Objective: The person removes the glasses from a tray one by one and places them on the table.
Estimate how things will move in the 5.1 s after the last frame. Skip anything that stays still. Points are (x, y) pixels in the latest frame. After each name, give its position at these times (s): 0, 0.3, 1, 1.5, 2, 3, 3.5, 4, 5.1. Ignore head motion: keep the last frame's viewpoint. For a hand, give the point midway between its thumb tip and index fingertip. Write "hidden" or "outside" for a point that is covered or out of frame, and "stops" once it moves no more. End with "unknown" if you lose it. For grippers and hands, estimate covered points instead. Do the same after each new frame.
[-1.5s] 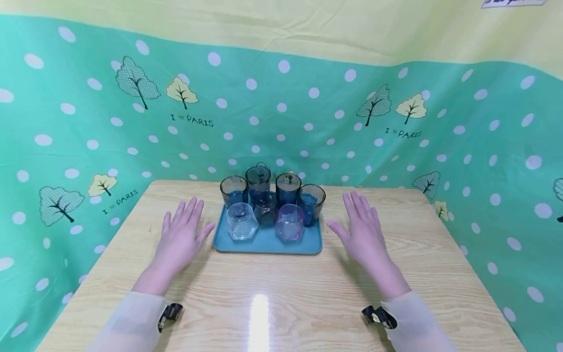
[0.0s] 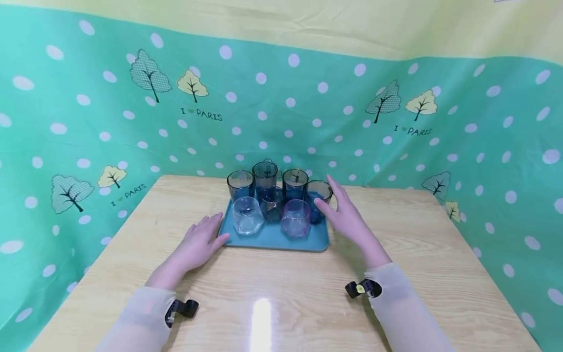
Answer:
tall smoky gray glass: (318, 200) (318, 200) (318, 200) (318, 200) (320, 202) (333, 195) (343, 192) (349, 190) (360, 191)

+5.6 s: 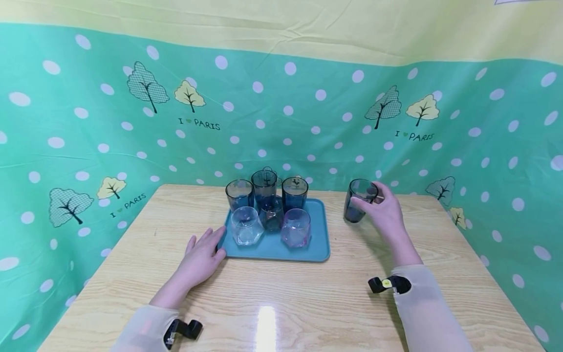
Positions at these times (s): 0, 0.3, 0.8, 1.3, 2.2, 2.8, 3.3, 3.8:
right hand: (362, 189) (360, 190) (357, 192) (356, 194) (356, 193) (361, 181) (337, 177) (306, 180)

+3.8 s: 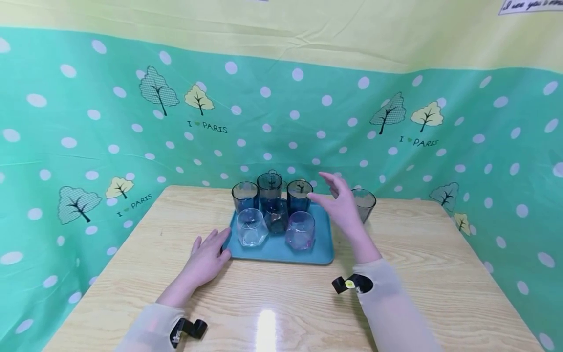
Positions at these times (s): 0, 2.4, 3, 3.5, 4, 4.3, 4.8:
tall smoky gray glass: (299, 198) (300, 198) (301, 197) (304, 196) (307, 189) (310, 187) (326, 187)
right hand: (311, 183) (298, 200) (301, 202) (303, 199) (307, 192) (310, 189) (329, 190)

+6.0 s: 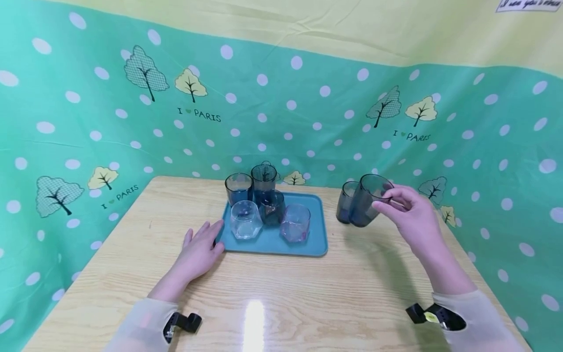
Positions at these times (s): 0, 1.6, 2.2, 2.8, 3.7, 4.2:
tall smoky gray glass: (369, 200) (385, 206) (379, 204) stops
right hand: (377, 201) (390, 205) (383, 203) (380, 205) (381, 198) (383, 179)

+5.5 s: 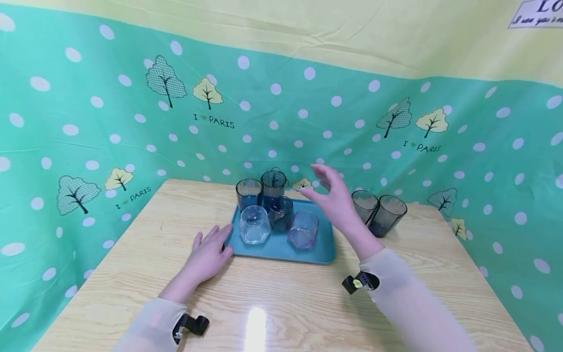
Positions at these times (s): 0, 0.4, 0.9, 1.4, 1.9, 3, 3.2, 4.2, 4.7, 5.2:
tall smoky gray glass: (274, 189) (274, 189) (274, 189) (274, 189) (274, 188) (274, 188) (276, 186) (297, 178) (314, 179) (333, 187)
right hand: (304, 177) (289, 175) (280, 173) (275, 177) (270, 178) (269, 178) (271, 177) (295, 166) (313, 167) (331, 176)

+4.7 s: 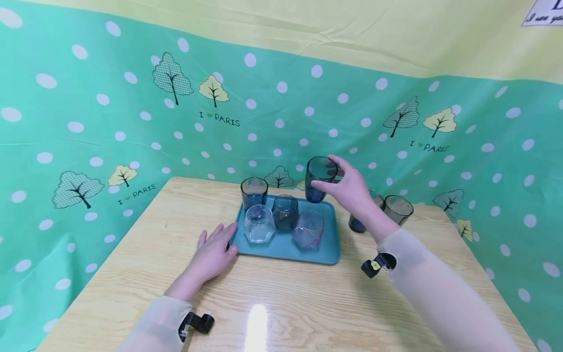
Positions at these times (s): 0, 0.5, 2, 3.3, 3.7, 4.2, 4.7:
tall smoky gray glass: (319, 179) (338, 187) (381, 218) (421, 226) (425, 224) (423, 222) (421, 220)
right hand: (319, 167) (337, 176) (384, 208) (427, 214) (432, 212) stops

